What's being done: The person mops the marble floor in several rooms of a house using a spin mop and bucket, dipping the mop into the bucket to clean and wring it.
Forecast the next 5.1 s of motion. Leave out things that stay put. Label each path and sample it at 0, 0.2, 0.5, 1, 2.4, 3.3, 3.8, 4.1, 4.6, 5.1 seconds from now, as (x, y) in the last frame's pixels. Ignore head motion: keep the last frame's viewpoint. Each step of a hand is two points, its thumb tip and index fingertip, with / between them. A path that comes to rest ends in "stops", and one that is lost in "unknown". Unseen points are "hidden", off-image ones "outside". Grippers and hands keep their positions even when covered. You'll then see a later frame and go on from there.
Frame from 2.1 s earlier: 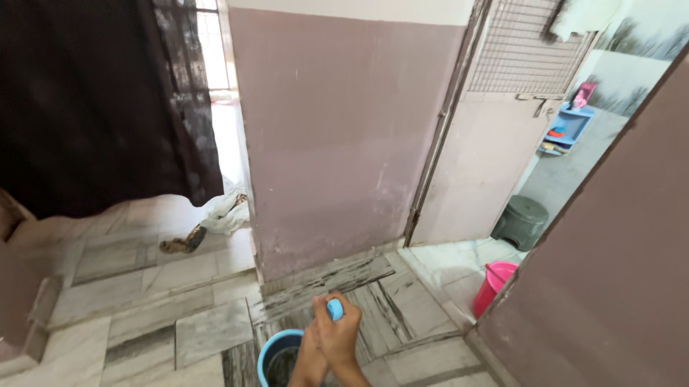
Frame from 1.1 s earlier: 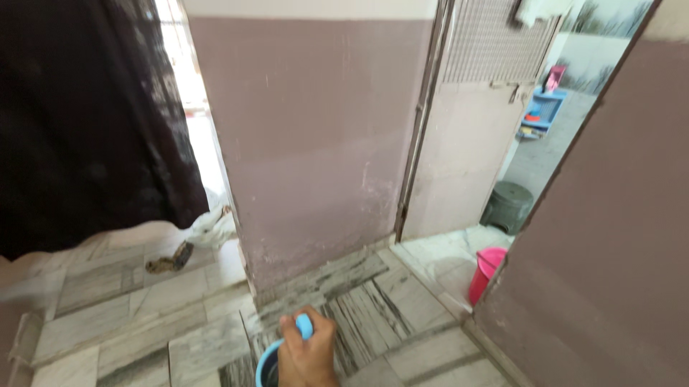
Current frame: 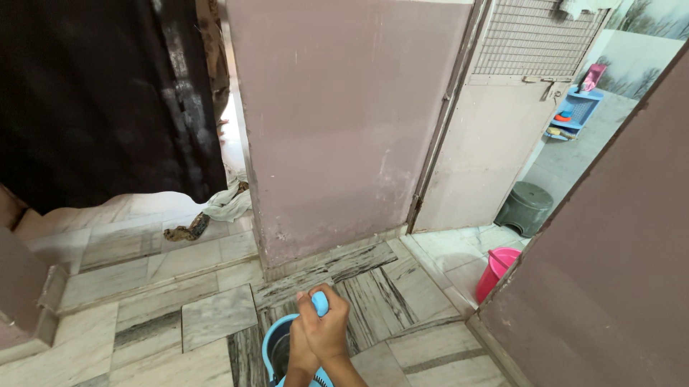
spin mop with blue handle: (320, 303) (316, 303) (300, 309) (291, 311) (313, 304) outside hidden hidden hidden hidden
left hand: (329, 320)/(324, 321) (326, 322)/(320, 323) (314, 321)/(311, 321) (298, 318)/(304, 317) (313, 322)/(306, 327) outside outside unknown
right hand: (302, 293)/(309, 301) (298, 295)/(305, 303) (283, 301)/(291, 309) (271, 307)/(280, 312) (291, 312)/(300, 315) unknown

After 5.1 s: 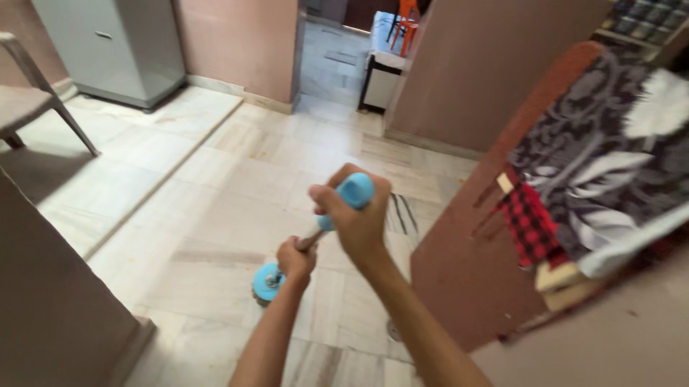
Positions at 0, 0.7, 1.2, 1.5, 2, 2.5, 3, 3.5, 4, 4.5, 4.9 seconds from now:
spin mop with blue handle: (310, 239) (347, 136) (376, 99) (404, 89) (456, 90) (492, 91) (534, 96) (571, 101) (609, 103) (625, 120) (635, 125)
left hand: (311, 243)/(301, 244) (344, 157)/(338, 158) (375, 126)/(367, 124) (401, 118)/(395, 117) (449, 119)/(442, 118) (490, 118)/(484, 118) (527, 125)/(523, 123) (565, 127)/(560, 127) (602, 133)/(595, 135) (616, 139)/(619, 140) (628, 143)/(626, 146)
right hand: (314, 188)/(325, 201) (360, 75)/(365, 84) (388, 43)/(391, 48) (418, 39)/(420, 43) (472, 47)/(474, 50) (509, 48)/(511, 51) (550, 55)/(551, 57) (587, 64)/(589, 66) (633, 62)/(629, 64) (637, 99)/(637, 99) (650, 104)/(650, 104)

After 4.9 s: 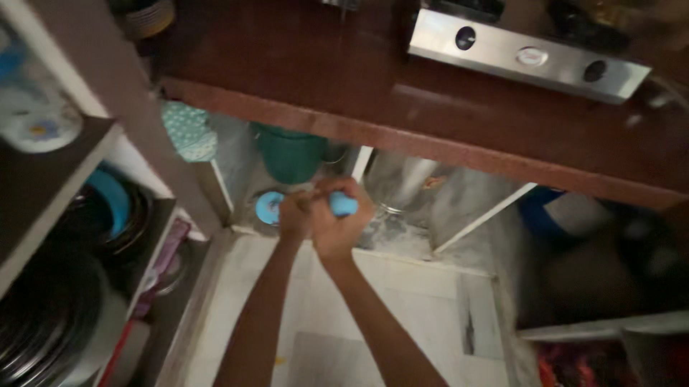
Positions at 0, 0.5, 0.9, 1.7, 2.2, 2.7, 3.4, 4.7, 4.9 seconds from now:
spin mop with blue handle: (310, 202) (304, 191) (321, 211) (368, 224) (339, 168) (423, 214) (525, 280) (480, 329) (521, 303)
left hand: (312, 199)/(313, 200) (307, 191)/(306, 184) (315, 208)/(317, 197) (353, 201)/(354, 199) (346, 202)/(341, 190) (406, 222)/(393, 214) (482, 272)/(465, 262) (454, 294)/(444, 288) (482, 292)/(481, 283)
right hand: (321, 193)/(325, 196) (303, 188)/(310, 185) (312, 201)/(310, 197) (365, 209)/(365, 215) (331, 162)/(336, 168) (483, 157)/(470, 178) (671, 309)/(644, 315) (528, 343)/(543, 364) (582, 326)/(592, 347)

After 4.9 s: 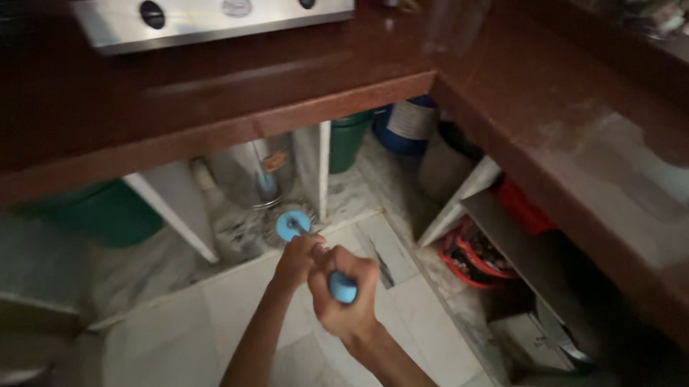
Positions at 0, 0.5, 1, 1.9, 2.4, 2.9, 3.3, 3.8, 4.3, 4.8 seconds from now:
spin mop with blue handle: (323, 256) (345, 227) (419, 180) (422, 223) (445, 213) (436, 190) (458, 189) (476, 198) (639, 351) outside
left hand: (320, 255)/(318, 247) (343, 220)/(336, 218) (417, 185)/(401, 183) (397, 209)/(395, 206) (425, 195)/(420, 193) (431, 227)/(436, 201) (441, 205)/(441, 185) (473, 213)/(461, 212) (621, 344)/(599, 337) (602, 381)/(583, 365)
right hand: (319, 266)/(331, 281) (338, 222)/(348, 225) (447, 112)/(457, 128) (442, 209)/(451, 211) (454, 202)/(463, 201) (437, 224)/(441, 220) (473, 185)/(480, 184) (499, 172)/(503, 174) outside outside

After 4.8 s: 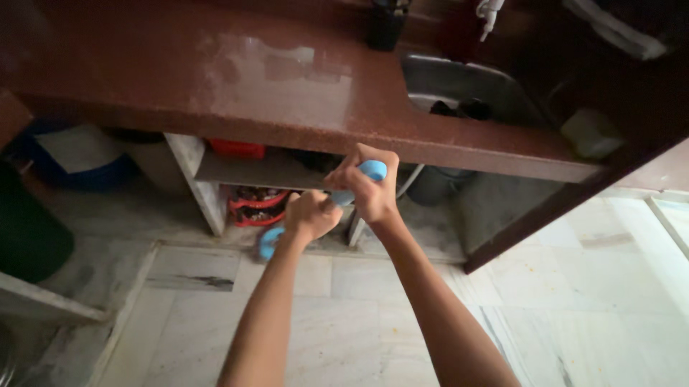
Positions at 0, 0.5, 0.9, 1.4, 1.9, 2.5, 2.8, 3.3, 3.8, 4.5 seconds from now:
spin mop with blue handle: (335, 201) (274, 263) (387, 241) (543, 229) (478, 245) (496, 241) (520, 229) (524, 246) (554, 215) (512, 202)
left hand: (338, 208)/(329, 210) (278, 260)/(280, 252) (381, 246)/(381, 243) (532, 241)/(521, 236) (450, 253)/(452, 246) (473, 230)/(463, 227) (508, 240)/(507, 233) (510, 236)/(505, 241) (538, 230)/(526, 226) (493, 214)/(476, 215)
right hand: (345, 174)/(345, 180) (296, 260)/(303, 262) (418, 229)/(418, 234) (632, 177)/(619, 185) (509, 240)/(508, 245) (529, 233)/(534, 235) (521, 247)/(530, 244) (552, 226)/(562, 230) (603, 202)/(595, 201) (557, 172)/(559, 180)

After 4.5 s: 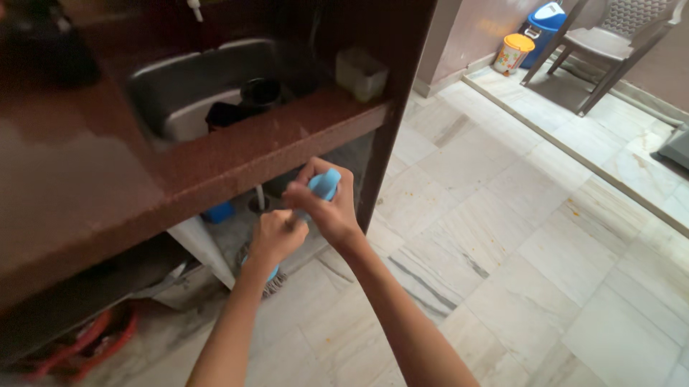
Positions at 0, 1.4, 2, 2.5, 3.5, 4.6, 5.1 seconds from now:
spin mop with blue handle: (297, 215) (474, 151) (543, 160) (520, 136) outside outside outside
left hand: (304, 220)/(293, 227) (472, 167)/(459, 172) (534, 187)/(518, 186) (513, 152)/(505, 158) (470, 24)/(462, 28) outside outside
right hand: (291, 186)/(301, 192) (484, 92)/(490, 102) (586, 94)/(574, 109) (550, 56)/(552, 69) outside outside outside

